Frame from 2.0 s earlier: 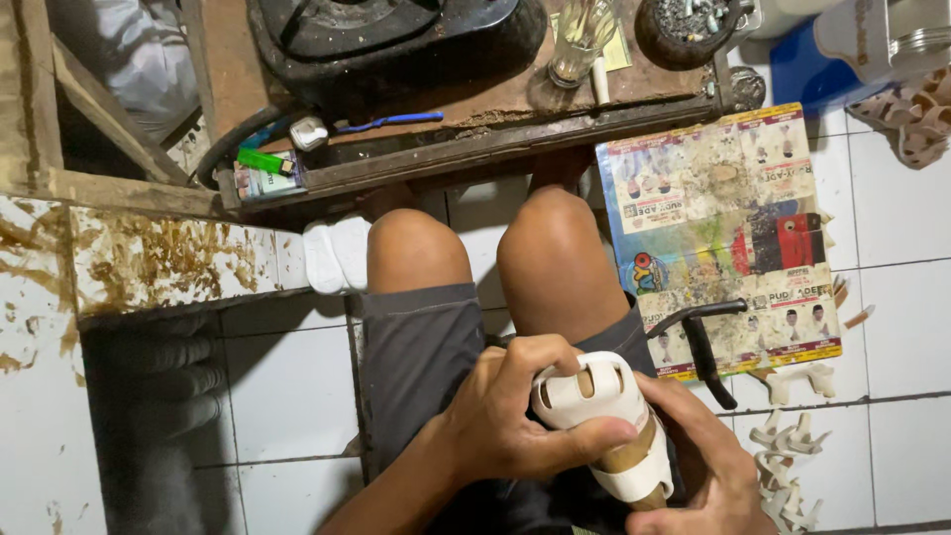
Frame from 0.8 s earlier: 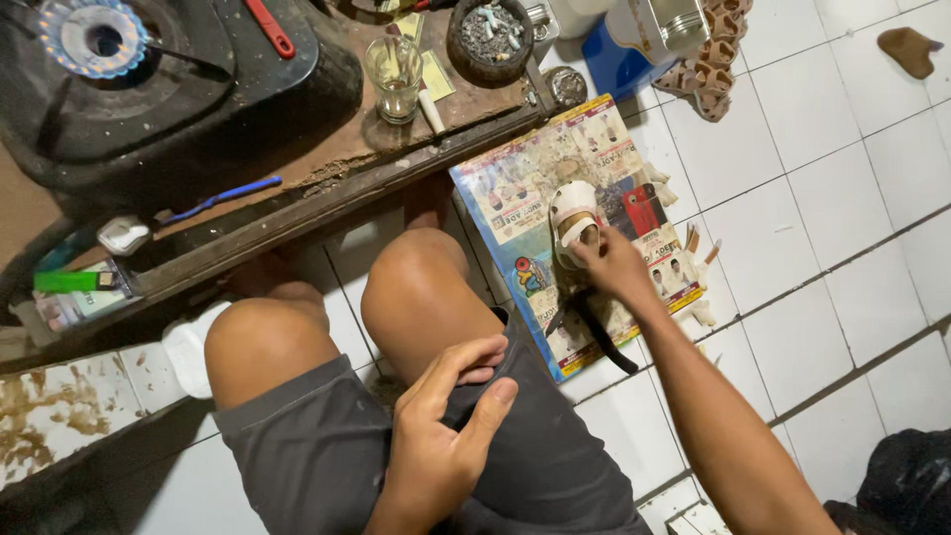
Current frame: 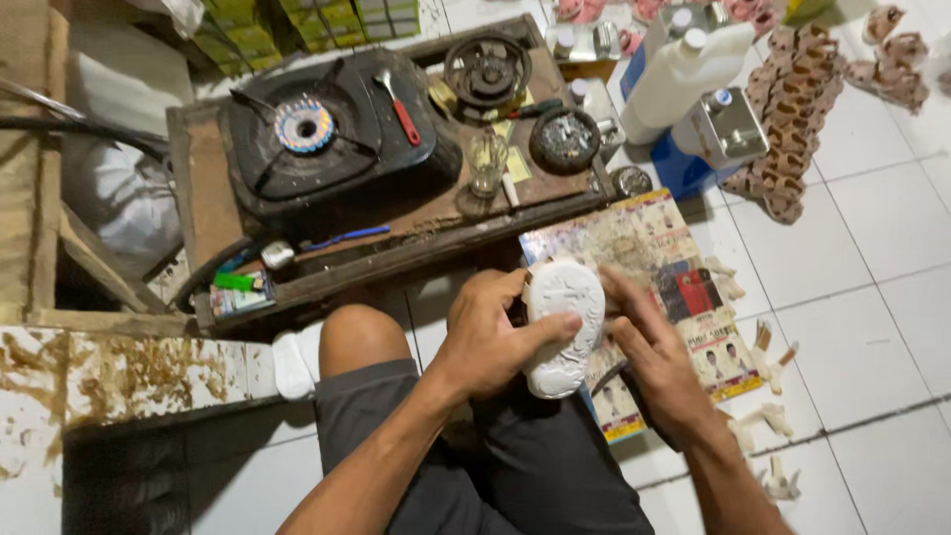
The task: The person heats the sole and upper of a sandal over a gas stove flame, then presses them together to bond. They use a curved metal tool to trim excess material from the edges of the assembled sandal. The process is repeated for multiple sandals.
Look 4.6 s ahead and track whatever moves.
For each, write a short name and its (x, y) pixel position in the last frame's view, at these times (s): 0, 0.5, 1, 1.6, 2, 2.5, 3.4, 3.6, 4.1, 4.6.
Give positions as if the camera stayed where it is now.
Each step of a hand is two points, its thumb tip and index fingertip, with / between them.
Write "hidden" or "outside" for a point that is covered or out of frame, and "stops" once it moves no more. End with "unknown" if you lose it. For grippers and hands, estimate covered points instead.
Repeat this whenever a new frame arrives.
cream sandal with white sole on a last: (563, 327) (589, 345) (443, 430) (414, 402) outside outside outside stops
cream sandal upper on a brown last: hidden hidden hidden hidden outside (175, 358) (324, 261) (333, 192) (345, 176) (330, 171)
white rubber sandal sole: (296, 361) (296, 361) (296, 361) (296, 361) (296, 361) (296, 361) (296, 361) (296, 361) (286, 352) (262, 326)
left hand: (576, 325)/(574, 297) (581, 399)/(575, 322) (424, 480)/(425, 392) (361, 438)/(377, 368) outside outside outside (129, 377)/(89, 355) (330, 345)/(303, 341) (259, 337)/(267, 317)
right hand: (609, 323)/(606, 274) (585, 368)/(569, 308) (503, 417)/(461, 383) (459, 398)/(429, 368) outside (207, 317)/(177, 292) (331, 196)/(291, 244) (339, 127)/(311, 170) (356, 118)/(329, 153) (346, 120)/(312, 146)

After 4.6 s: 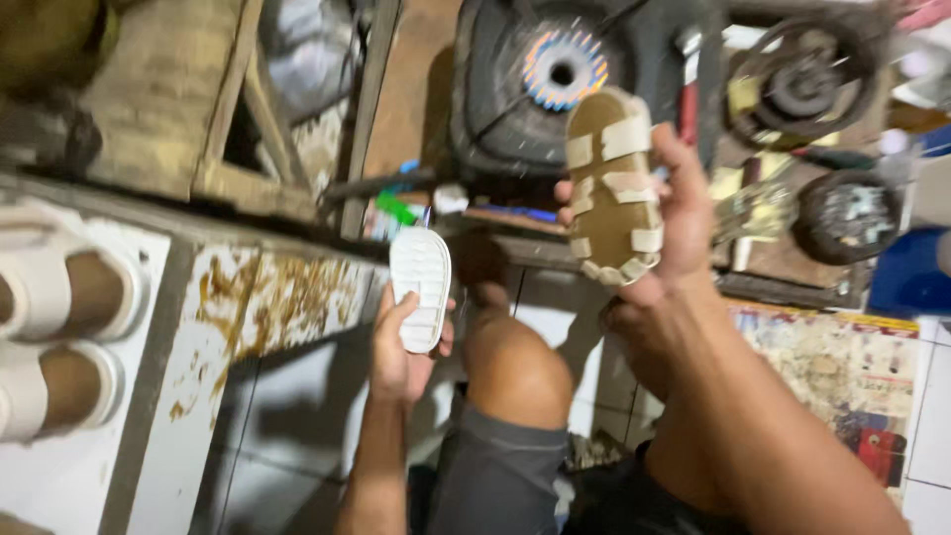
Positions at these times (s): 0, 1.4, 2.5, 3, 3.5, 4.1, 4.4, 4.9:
cream sandal upper on a brown last: (612, 186) (677, 116) (662, 74) outside (550, 36) (547, 1) outside (572, 51)
white rubber sandal sole: (421, 288) (498, 73) (548, 59) (389, 116) (434, 104) (444, 107) (452, 96) (491, 38)
left hand: (410, 295)/(421, 271) (514, 68)/(500, 51) (562, 100)/(521, 32) (400, 119)/(397, 92) (426, 114)/(443, 95) (440, 117)/(446, 91) (452, 122)/(449, 86) (494, 101)/(478, 50)
right hand: (670, 129)/(591, 130) (730, 62)/(664, 60) (684, 46)/(674, 48) outside (560, 63)/(565, 4) outside outside (562, 58)/(586, 35)

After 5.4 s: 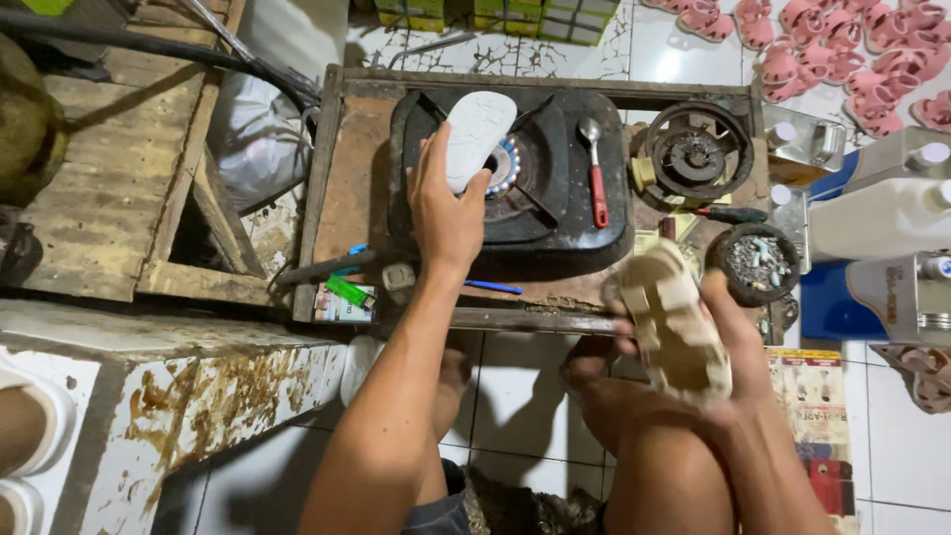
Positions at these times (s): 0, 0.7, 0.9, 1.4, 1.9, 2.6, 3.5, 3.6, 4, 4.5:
cream sandal upper on a brown last: (672, 322) (673, 520) outside outside outside outside outside outside outside outside
white rubber sandal sole: (475, 138) (496, 379) (530, 471) outside outside outside outside outside outside outside
left hand: (484, 176)/(446, 125) (415, 346)/(478, 303) (456, 436)/(513, 370) outside/(577, 490) outside/(566, 486) outside outside outside outside outside
right hand: (714, 275)/(649, 277) (727, 474)/(633, 442) outside/(630, 476) outside outside outside outside outside outside outside

